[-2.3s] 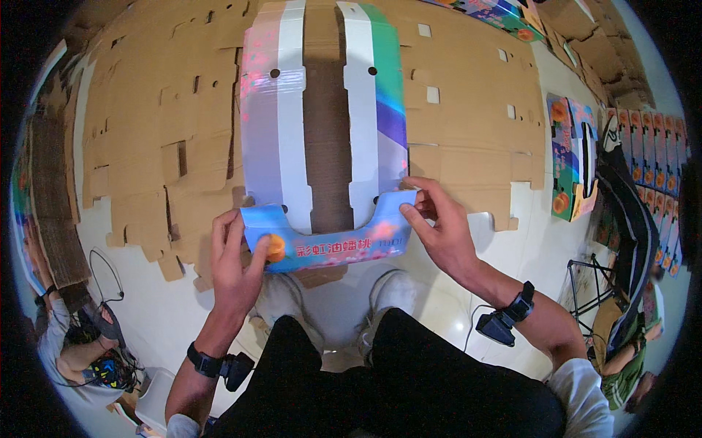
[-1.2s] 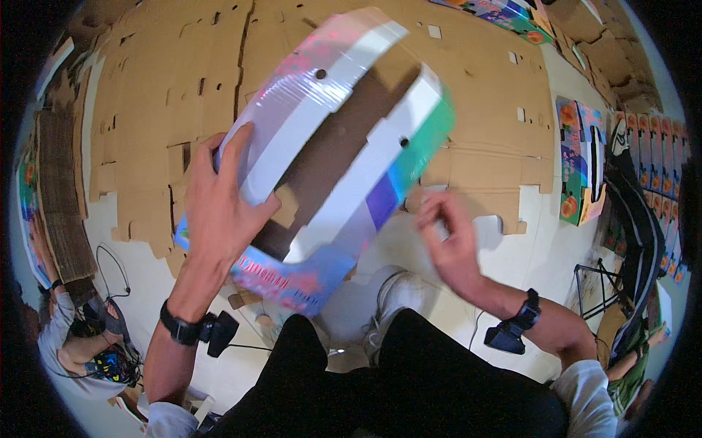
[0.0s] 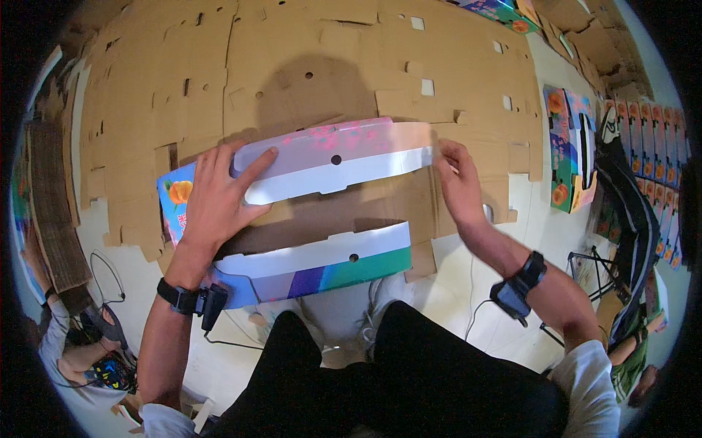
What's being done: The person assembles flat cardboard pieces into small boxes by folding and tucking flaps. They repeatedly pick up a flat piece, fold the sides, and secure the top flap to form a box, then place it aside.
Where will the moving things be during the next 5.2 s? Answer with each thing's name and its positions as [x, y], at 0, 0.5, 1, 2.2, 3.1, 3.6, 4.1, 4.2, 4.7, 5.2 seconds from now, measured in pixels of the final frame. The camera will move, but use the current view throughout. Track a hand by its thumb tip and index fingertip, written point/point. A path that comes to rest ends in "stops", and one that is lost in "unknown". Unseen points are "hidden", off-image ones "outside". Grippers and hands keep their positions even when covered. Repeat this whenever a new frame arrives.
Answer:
colorful printed cardboard fruit box: [302, 217] [297, 210] [296, 219] [297, 222] [300, 206] [304, 204] [304, 203] [302, 201] [308, 221] [279, 159]
left hand: [257, 204]/[268, 151] [258, 199]/[266, 151] [252, 207]/[280, 161] [262, 199]/[301, 165] [265, 192]/[295, 146] [274, 188]/[304, 140] [274, 186]/[305, 140] [275, 187]/[304, 140] [282, 205]/[315, 166] [245, 135]/[274, 86]
right hand: [432, 159]/[431, 148] [410, 195]/[400, 182] [423, 267]/[418, 246] [425, 184]/[432, 171] [426, 151]/[405, 130] [373, 137]/[361, 119] [362, 133]/[364, 120] [363, 129]/[362, 120] [364, 140]/[371, 137] [371, 181]/[359, 137]

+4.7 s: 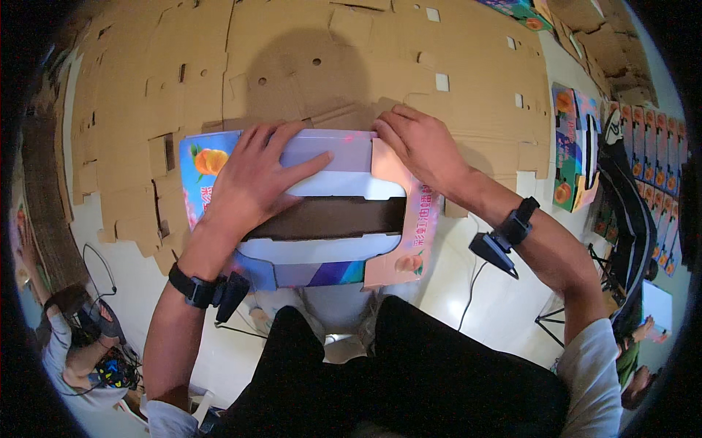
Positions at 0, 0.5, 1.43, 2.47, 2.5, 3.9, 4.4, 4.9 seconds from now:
colorful printed cardboard fruit box: [313, 211] [284, 146] [298, 138] [295, 142] [295, 137] [612, 137] stops
colorful printed cardboard fruit box: hidden hidden hidden [157, 95] [157, 95] [167, 73] [276, 135] [311, 138]
left hand: [289, 196]/[326, 156] [251, 120]/[286, 69] [257, 112]/[281, 68] [257, 116]/[278, 68] [257, 116]/[277, 67] [142, 139]/[136, 143] [291, 205]/[287, 187] [275, 278]/[270, 258]
right hand: [378, 130]/[384, 126] [388, 174]/[378, 128] [378, 215]/[371, 205] [330, 219]/[293, 156] [331, 220]/[289, 161] [520, 153]/[518, 149] [456, 186]/[451, 176] [423, 170]/[415, 195]

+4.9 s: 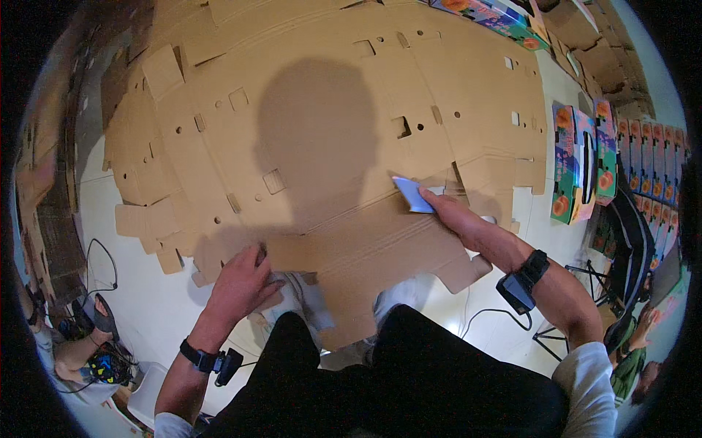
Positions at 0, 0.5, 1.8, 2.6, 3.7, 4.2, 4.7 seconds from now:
colorful printed cardboard fruit box: [313, 153] [293, 144] [297, 161] [293, 159] [319, 139] stops
left hand: [273, 284]/[270, 265] [261, 274]/[265, 249] [202, 274]/[210, 244] [203, 244]/[190, 243] [279, 265]/[257, 232] [248, 229]/[237, 217] [248, 190]/[240, 188]
right hand: [418, 186]/[411, 211] [456, 221]/[448, 200] [394, 254]/[381, 251] [391, 251]/[379, 245] [425, 169]/[419, 159] [410, 203]/[410, 181] [395, 183]/[405, 140]

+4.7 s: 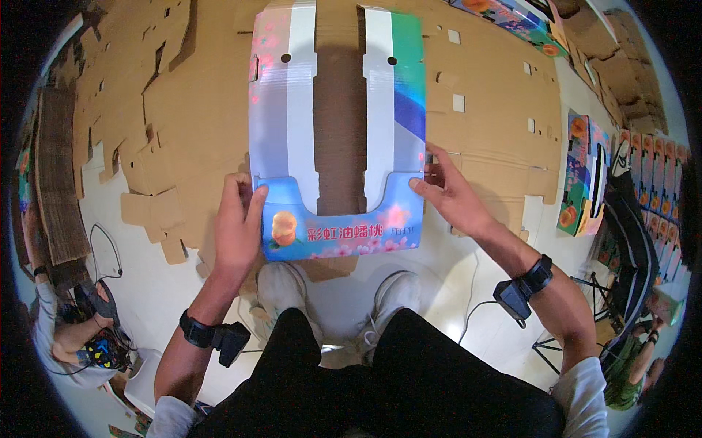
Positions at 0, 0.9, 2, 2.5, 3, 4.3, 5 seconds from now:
colorful printed cardboard fruit box: [339, 137] [357, 199] [364, 211] [362, 216] [358, 225] [490, 177] [619, 147]
left hand: [260, 183]/[252, 180] [341, 108]/[310, 76] [291, 82]/[301, 81] [252, 90]/[266, 93] [272, 123]/[287, 115] [336, 224]/[345, 218] [249, 196]/[245, 176]
right hand: [411, 184]/[422, 141] [380, 97]/[395, 80] [422, 65]/[411, 75] [473, 83]/[439, 79] [421, 119]/[416, 102] [574, 170]/[557, 160] [513, 199]/[509, 199]

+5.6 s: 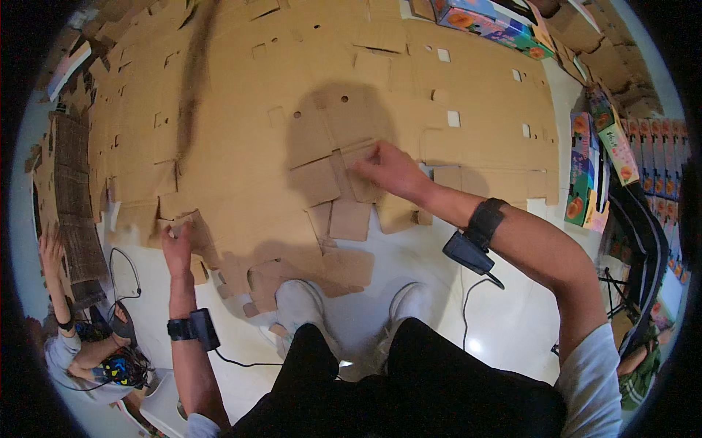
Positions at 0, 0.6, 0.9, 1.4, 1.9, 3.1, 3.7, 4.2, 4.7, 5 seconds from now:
colorful printed cardboard fruit box: [247, 126] [236, 119] [254, 131] [261, 133] [262, 122] [316, 129] [399, 137] [361, 138] [320, 116] [317, 132]
flat brown die-cut cardboard sheet: [148, 93] [148, 93] [148, 93] [148, 93] [146, 94] [129, 94] stops
left hand: [185, 222]/[171, 222] [170, 223]/[175, 220] [188, 216]/[191, 208] [195, 223]/[189, 222] [160, 140]/[173, 141] [206, 240]/[182, 231] [251, 219]/[247, 222] [222, 292]/[203, 301] [208, 259]/[194, 246] [245, 263]/[238, 240]
right hand: [356, 169]/[374, 150] [387, 95]/[377, 96] [446, 138]/[438, 143] [401, 173]/[414, 173] [396, 174]/[410, 172] [461, 192]/[462, 180] [509, 189]/[515, 177] [516, 226]/[511, 223] [499, 140]/[506, 116] [442, 220]/[437, 204]

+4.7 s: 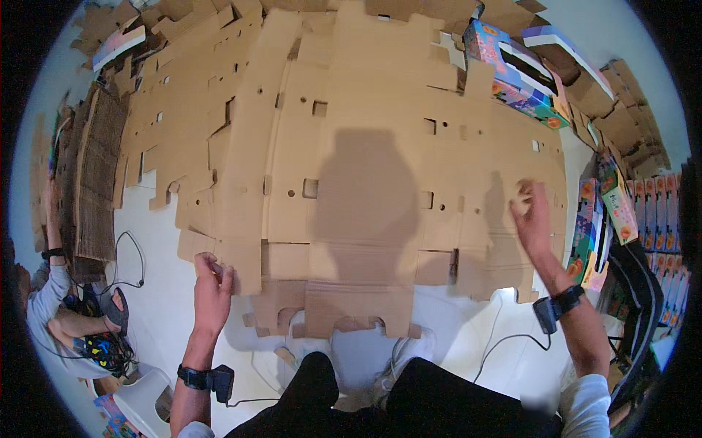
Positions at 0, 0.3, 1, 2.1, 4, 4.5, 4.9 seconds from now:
colorful printed cardboard fruit box: [367, 170] [365, 186] [356, 179] [358, 210] [370, 221] [370, 203] [372, 201]
left hand: [231, 273]/[219, 259] [264, 285]/[262, 263] [292, 278]/[303, 244] [300, 315]/[314, 292] [302, 328]/[326, 311] [310, 291]/[285, 275] [301, 265]/[281, 275]
right hand: [511, 204]/[520, 183] [452, 273]/[449, 258] [416, 298]/[414, 284] [422, 296]/[412, 284] [398, 287]/[398, 286] [433, 266]/[437, 254] [425, 273]/[427, 263]

